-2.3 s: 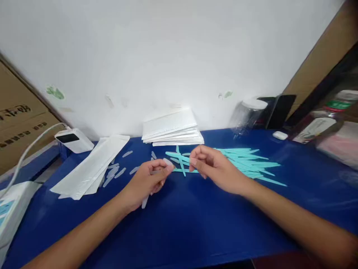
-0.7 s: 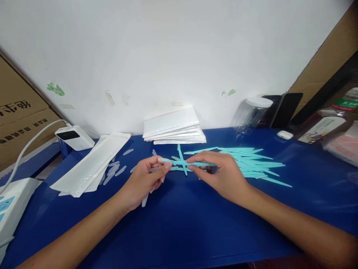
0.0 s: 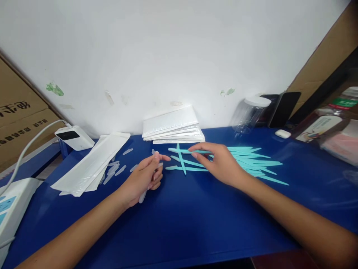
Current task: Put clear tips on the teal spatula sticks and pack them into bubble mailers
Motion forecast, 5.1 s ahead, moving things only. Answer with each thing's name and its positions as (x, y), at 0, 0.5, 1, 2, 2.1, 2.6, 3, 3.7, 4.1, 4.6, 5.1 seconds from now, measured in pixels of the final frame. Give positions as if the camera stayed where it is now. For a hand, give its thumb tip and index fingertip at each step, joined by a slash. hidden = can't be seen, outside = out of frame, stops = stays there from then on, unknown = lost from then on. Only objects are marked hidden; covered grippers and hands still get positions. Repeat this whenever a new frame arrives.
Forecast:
teal spatula stick: hidden hidden (245, 159) (192, 168) (194, 168) (190, 171) (186, 160) (178, 164) stops
teal spatula stick: hidden hidden hidden hidden hidden hidden hidden hidden (241, 165) (225, 160) (201, 169)
clear plastic tip: (159, 165) (160, 164) (166, 163) (167, 168) (167, 167) (172, 169) (169, 168) (164, 168) stops
clear plastic tip: (143, 197) (140, 196) (139, 199) (142, 201) (144, 201) hidden hidden (158, 215) (162, 208) (166, 180) (167, 179)
left hand: (164, 154)/(170, 161) (163, 159)/(167, 160) (167, 160)/(161, 171) (169, 160)/(167, 169) (170, 162)/(168, 170) (176, 167)/(173, 175) (169, 162)/(170, 170) (169, 206)/(164, 203) (170, 216)/(163, 212) (170, 185)/(162, 189) (171, 183)/(164, 186)
right hand: (192, 154)/(187, 153) (241, 146)/(242, 149) (240, 161)/(243, 161) (192, 169)/(194, 173) (192, 169)/(193, 173) (186, 172)/(185, 174) (189, 164)/(179, 161) (229, 142)/(233, 143) (244, 172)/(244, 168) (227, 162)/(229, 163) (206, 170)/(208, 169)

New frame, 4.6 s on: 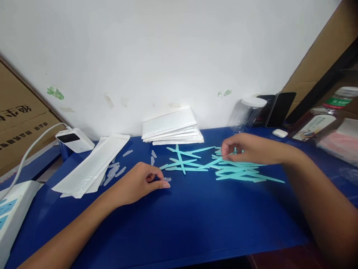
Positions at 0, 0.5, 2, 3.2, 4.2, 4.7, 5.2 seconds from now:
teal spatula stick: (224, 158) (200, 168) (188, 154) (186, 152) hidden hidden hidden
teal spatula stick: hidden hidden hidden (221, 155) (187, 163) stops
clear plastic tip: (152, 161) (152, 161) (152, 161) (163, 167) hidden hidden hidden
left hand: (169, 184)/(162, 189) (171, 182)/(164, 185) (152, 161)/(158, 156) (161, 166)/(157, 170) (159, 159)/(161, 150) (151, 156)/(148, 155) (144, 155)/(142, 158)
right hand: (225, 161)/(227, 161) (205, 169)/(206, 168) (195, 157)/(189, 154) (217, 158)/(221, 158) (189, 168)/(181, 164) (221, 133)/(220, 134) (245, 152)/(243, 151)

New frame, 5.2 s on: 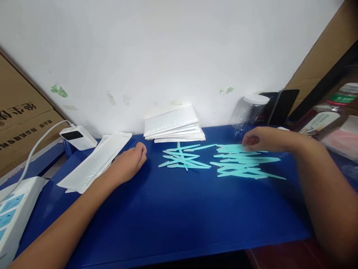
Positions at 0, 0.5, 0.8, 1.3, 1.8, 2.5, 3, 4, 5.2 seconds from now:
teal spatula stick: (242, 149) (228, 140) (191, 170) (190, 166) (186, 154) hidden hidden hidden hidden
teal spatula stick: hidden hidden hidden hidden hidden hidden (236, 145) (236, 148) (203, 157)
bunch of clear plastic tips: (140, 155) (138, 180) (142, 185) (146, 191) (148, 195) (148, 199) hidden hidden hidden
clear plastic tip: hidden (157, 153) (159, 154) (167, 157) hidden hidden hidden hidden hidden
clear plastic tip: hidden hidden hidden hidden hidden (175, 173) (181, 168) (171, 163) (175, 172)
left hand: (146, 153)/(144, 156) (156, 145)/(151, 155) (156, 145)/(153, 158) (164, 150)/(161, 161) (166, 153)/(171, 156) (170, 158)/(177, 170) (181, 172)/(178, 176) (173, 167)/(169, 172) (178, 176)/(175, 178)
right hand: (246, 150)/(244, 149) (225, 145)/(230, 146) (189, 174)/(192, 174) (190, 168)/(192, 170) (190, 154)/(188, 152) (174, 183)/(178, 189) (186, 170)/(190, 175) (234, 151)/(239, 151) (203, 159)/(200, 160)

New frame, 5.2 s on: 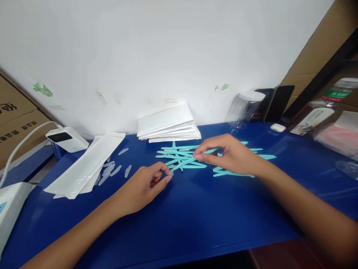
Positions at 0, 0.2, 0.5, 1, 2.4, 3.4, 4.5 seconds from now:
teal spatula stick: (195, 158) (192, 164) (192, 164) (186, 155) hidden hidden hidden
teal spatula stick: hidden hidden hidden hidden (221, 142) (228, 144) (193, 150)
clear plastic tip: (169, 173) (168, 176) (170, 174) (166, 156) hidden hidden hidden
clear plastic tip: hidden hidden hidden hidden (171, 173) (166, 161) (163, 159)
left hand: (172, 177)/(169, 180) (172, 179)/(169, 181) (170, 176)/(168, 179) (161, 158)/(162, 162) (175, 172)/(171, 186) (168, 162)/(169, 173) (163, 162)/(165, 160)
right hand: (197, 160)/(194, 160) (194, 166)/(189, 166) (193, 166)/(188, 167) (188, 159)/(183, 156) (177, 175)/(176, 173) (223, 143)/(225, 139) (191, 154)/(195, 154)

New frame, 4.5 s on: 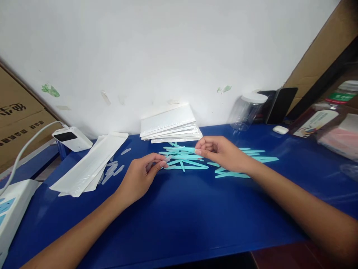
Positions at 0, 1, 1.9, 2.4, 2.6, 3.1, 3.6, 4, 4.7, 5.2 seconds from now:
teal spatula stick: (196, 151) (196, 150) (192, 167) (192, 152) (193, 151) (189, 158) (189, 172) (187, 145) hidden hidden
clear plastic tip: (166, 159) (169, 158) (175, 169) (161, 159) (162, 159) (164, 158) (172, 177) hidden hidden hidden
clear plastic tip: hidden hidden hidden hidden hidden hidden hidden hidden (161, 172) (169, 169)
left hand: (166, 162)/(168, 160) (160, 163)/(167, 160) (167, 171)/(174, 169) (161, 154)/(162, 169) (162, 154)/(167, 160) (164, 163)/(170, 156) (172, 171)/(177, 159) (165, 156)/(168, 165) (164, 176)/(167, 170) (173, 169)/(178, 171)
right hand: (194, 154)/(198, 155) (197, 154)/(200, 154) (189, 164)/(194, 163) (194, 149)/(195, 153) (195, 150)/(195, 153) (187, 162)/(192, 165) (184, 173)/(186, 175) (200, 144)/(195, 144) (235, 150)/(235, 152) (231, 153)/(233, 152)

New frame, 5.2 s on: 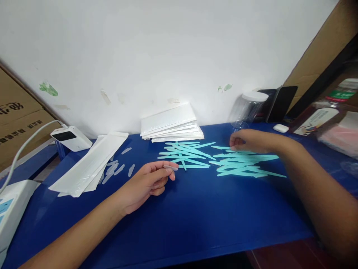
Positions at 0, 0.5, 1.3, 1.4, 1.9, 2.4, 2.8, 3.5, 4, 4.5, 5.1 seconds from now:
teal spatula stick: (232, 149) (219, 134) (193, 163) (193, 163) (193, 164) (196, 161) (187, 160) (194, 170) stops
clear plastic tip: (170, 167) (168, 171) (172, 182) (174, 183) (173, 184) (174, 175) (168, 168) (184, 182) stops
left hand: (174, 168)/(179, 169) (180, 173)/(174, 184) (184, 188)/(169, 193) (184, 189)/(167, 193) (185, 189)/(168, 192) (181, 177)/(172, 182) (176, 168)/(165, 176) (160, 178)/(164, 171) (170, 161)/(174, 171) (168, 172)/(174, 168) (178, 174)/(179, 167)
right hand: (231, 151)/(233, 151) (217, 135)/(220, 136) (196, 161)/(194, 160) (194, 162)/(193, 163) (195, 162)/(193, 165) (199, 158)/(197, 158) (189, 160)/(188, 159) (211, 138)/(209, 138) (237, 152)/(239, 150) (233, 158)/(239, 159) (232, 157)/(237, 158)

